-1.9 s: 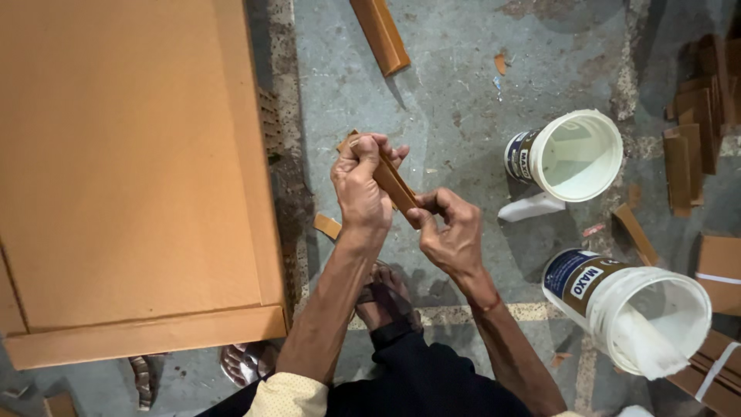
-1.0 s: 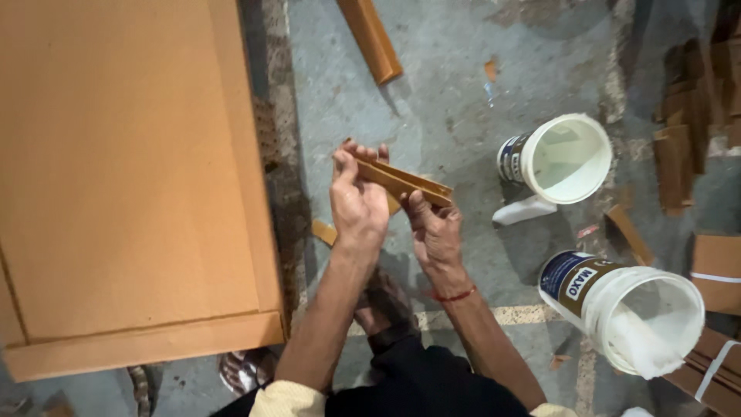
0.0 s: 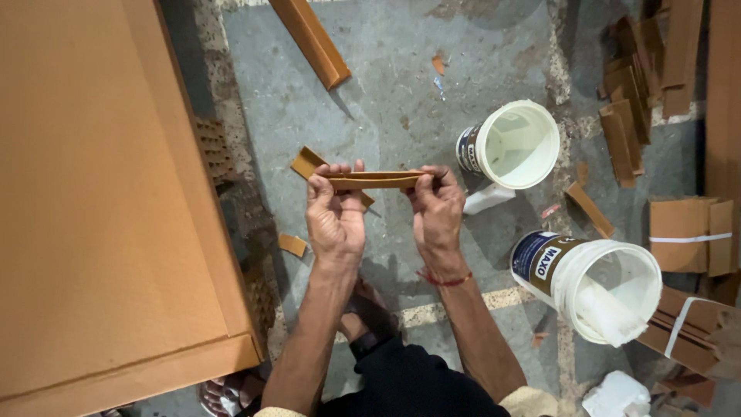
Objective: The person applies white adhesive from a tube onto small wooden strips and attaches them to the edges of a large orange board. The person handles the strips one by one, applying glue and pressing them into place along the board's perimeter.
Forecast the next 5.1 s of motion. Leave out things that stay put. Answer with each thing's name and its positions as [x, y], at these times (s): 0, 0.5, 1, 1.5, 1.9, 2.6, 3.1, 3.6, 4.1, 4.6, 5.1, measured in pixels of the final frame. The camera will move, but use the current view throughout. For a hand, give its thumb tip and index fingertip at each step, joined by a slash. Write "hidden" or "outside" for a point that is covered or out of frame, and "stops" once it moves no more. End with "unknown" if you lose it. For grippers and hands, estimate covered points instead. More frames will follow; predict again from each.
short brown cardboard edge strip: [373, 180] [395, 146] [383, 145] stops
short brown cardboard edge strip: [310, 167] [310, 167] [296, 186] [310, 187] [287, 188] [277, 184] [284, 189] [267, 200] [277, 199] [288, 195] [248, 208]
left hand: [315, 178]/[324, 172] [258, 169]/[241, 154] [259, 171]/[242, 162] [277, 174]/[264, 166] [298, 192]/[305, 158] [319, 176]/[320, 170] [322, 175]/[320, 160] [294, 173]/[305, 181] [263, 169]/[274, 172] [257, 170]/[264, 169] [238, 176]/[251, 176]
right hand: [423, 173]/[423, 166] [409, 180]/[417, 165] [328, 213]/[343, 172] [337, 219]/[355, 184] [331, 230]/[342, 194] [339, 209]/[343, 200] [330, 209]/[339, 183] [329, 214]/[336, 195] [347, 221]/[353, 211] [360, 211]/[367, 207] [368, 242]/[367, 202]

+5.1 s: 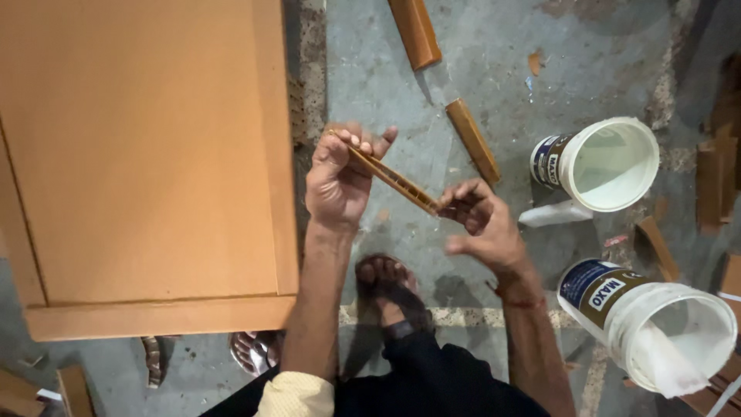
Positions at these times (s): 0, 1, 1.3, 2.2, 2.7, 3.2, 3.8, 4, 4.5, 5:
short brown cardboard edge strip: [391, 178] [381, 209] [385, 206] [295, 189] [293, 190] [300, 183] [302, 187] [302, 192] [299, 196] [297, 197]
left hand: [335, 143]/[346, 146] [348, 163]/[364, 170] [356, 164]/[380, 158] unknown
right hand: [443, 235]/[449, 195] [397, 234]/[384, 237] [398, 233]/[393, 237] [292, 221]/[277, 211] [296, 225]/[284, 219] [286, 216]/[291, 216] [292, 220]/[299, 199] [286, 181]/[288, 175] [269, 170]/[267, 165] [295, 162]/[262, 138]

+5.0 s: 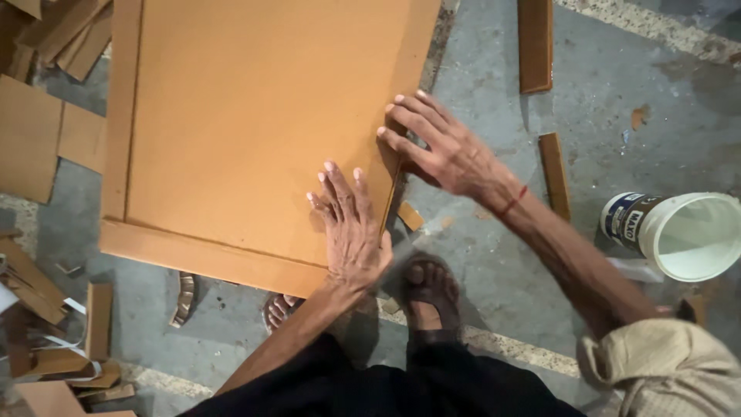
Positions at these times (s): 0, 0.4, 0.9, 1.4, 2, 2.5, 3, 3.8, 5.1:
left hand: [386, 231]/[354, 171] [380, 229]/[354, 173] [376, 240]/[365, 178] [374, 244]/[358, 177] [373, 239]/[358, 177] [373, 241]/[355, 185] [374, 244]/[353, 189] [376, 238]/[350, 179] [372, 237]/[347, 172]
right hand: [401, 157]/[382, 126] [400, 140]/[384, 127] [403, 131]/[386, 120] [403, 183]/[380, 124] [378, 195]/[380, 119] [391, 170]/[382, 127] [402, 141]/[383, 127] [398, 144]/[391, 137] [389, 126]/[377, 136]

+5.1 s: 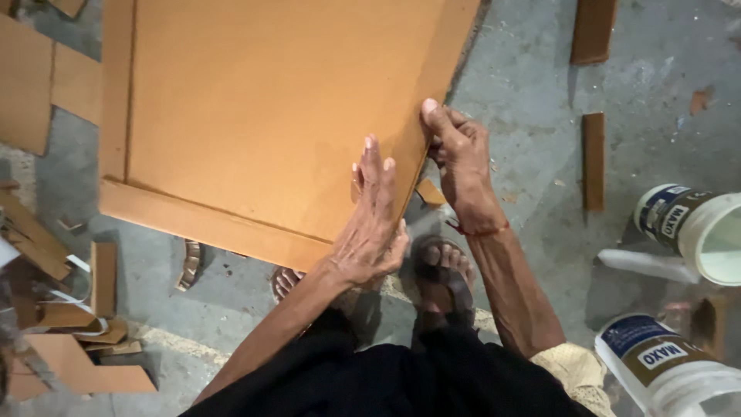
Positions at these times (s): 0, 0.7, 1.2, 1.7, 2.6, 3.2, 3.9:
short brown cardboard edge strip: [416, 174] [419, 172] [423, 168] [426, 157] [434, 159] [435, 155] [429, 153]
left hand: [400, 226]/[388, 158] [383, 223]/[389, 153] [408, 203]/[426, 198] [406, 206]/[423, 197] [397, 203]/[422, 190] [393, 204]/[417, 190] [393, 200]/[414, 193]
right hand: [433, 106]/[416, 115] [428, 180]/[410, 178] [404, 214]/[399, 211] [407, 222]/[403, 213] [436, 123]/[427, 132] [458, 109]/[434, 109] [454, 110]/[437, 116]

